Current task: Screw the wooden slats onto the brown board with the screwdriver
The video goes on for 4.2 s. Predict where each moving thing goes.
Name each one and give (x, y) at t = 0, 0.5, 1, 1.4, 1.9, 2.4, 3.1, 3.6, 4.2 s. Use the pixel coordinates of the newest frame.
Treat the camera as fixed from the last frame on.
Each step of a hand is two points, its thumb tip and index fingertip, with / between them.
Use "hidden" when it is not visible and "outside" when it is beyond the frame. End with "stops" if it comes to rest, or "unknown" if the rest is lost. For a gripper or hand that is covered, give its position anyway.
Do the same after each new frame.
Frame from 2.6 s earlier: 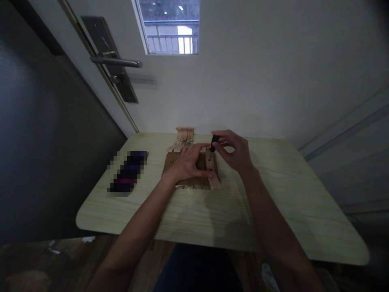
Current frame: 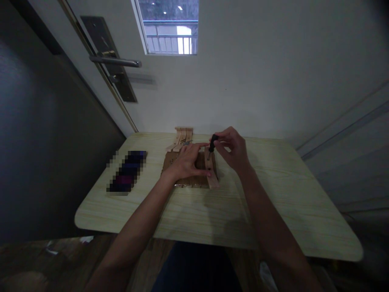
right hand: (213, 143)/(217, 139) (211, 143)/(212, 137) (211, 144)/(211, 136) (213, 143)/(215, 138) (212, 144)/(216, 139) (214, 144)/(207, 135) (211, 145)/(213, 140) (211, 144)/(215, 141) (215, 143)/(211, 139)

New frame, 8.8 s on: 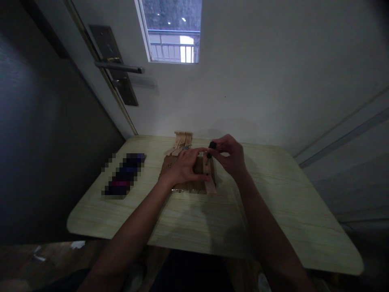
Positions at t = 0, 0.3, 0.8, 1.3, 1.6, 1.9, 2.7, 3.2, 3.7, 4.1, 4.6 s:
right hand: (208, 151)/(214, 144) (206, 151)/(215, 145) (210, 151)/(209, 143) (212, 150)/(210, 142) (210, 150)/(209, 142) (210, 150)/(209, 141) (209, 150)/(212, 143) (208, 149)/(215, 144) (213, 150)/(205, 139) (208, 150)/(211, 142) (205, 150)/(213, 143)

